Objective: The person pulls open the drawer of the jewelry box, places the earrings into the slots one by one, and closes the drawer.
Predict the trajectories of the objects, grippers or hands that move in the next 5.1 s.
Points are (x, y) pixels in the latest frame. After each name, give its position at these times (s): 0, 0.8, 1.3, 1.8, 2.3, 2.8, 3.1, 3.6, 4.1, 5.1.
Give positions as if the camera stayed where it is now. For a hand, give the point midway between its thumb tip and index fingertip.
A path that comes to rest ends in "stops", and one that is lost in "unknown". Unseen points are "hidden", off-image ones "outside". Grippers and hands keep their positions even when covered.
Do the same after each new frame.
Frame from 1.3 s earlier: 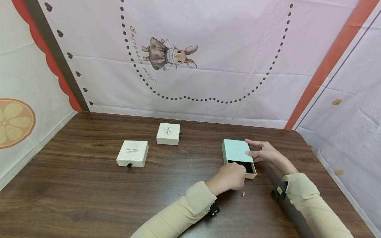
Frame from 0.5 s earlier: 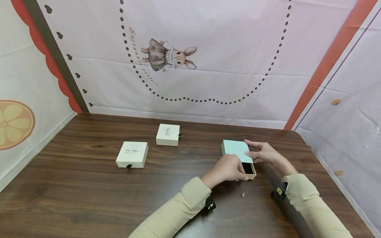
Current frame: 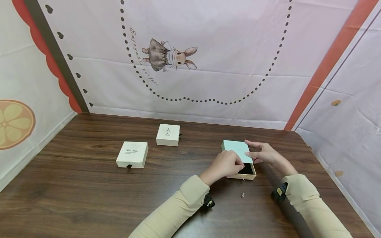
left hand: (241, 168) (236, 163) (234, 166) (233, 166) (236, 168) (237, 169) (236, 169) (238, 169) (236, 169) (233, 169)

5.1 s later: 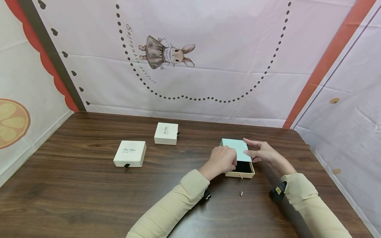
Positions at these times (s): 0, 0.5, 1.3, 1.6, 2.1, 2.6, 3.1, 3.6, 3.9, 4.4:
left hand: (232, 168) (233, 170) (233, 166) (232, 165) (233, 166) (230, 166) (234, 164) (241, 174) (244, 181) (247, 189)

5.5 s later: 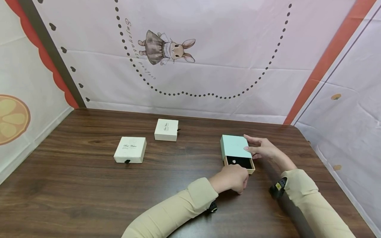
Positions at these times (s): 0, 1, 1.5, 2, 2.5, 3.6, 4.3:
left hand: (239, 192) (244, 190) (246, 185) (249, 178) (249, 170) (243, 160) (242, 153)

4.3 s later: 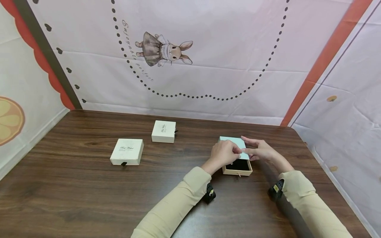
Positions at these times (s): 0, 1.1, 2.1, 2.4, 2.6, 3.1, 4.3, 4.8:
left hand: (240, 155) (244, 163) (242, 167) stops

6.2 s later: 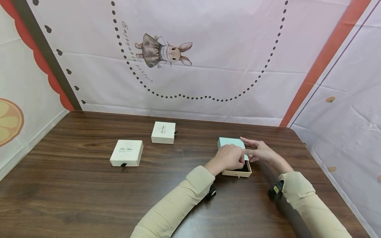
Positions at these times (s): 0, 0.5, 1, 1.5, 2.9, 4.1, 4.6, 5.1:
left hand: (240, 166) (242, 166) (240, 166) (238, 166) (241, 166) (239, 165) (232, 163) (225, 169)

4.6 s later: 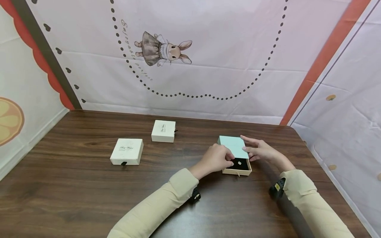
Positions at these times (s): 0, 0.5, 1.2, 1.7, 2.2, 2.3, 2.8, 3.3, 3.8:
cream jewelry box drawer with black lining: (238, 167) (237, 166) (237, 164) (236, 163) (235, 161) stops
left hand: (232, 162) (225, 167) (224, 163) (223, 159) (223, 157) (223, 157) (222, 156) stops

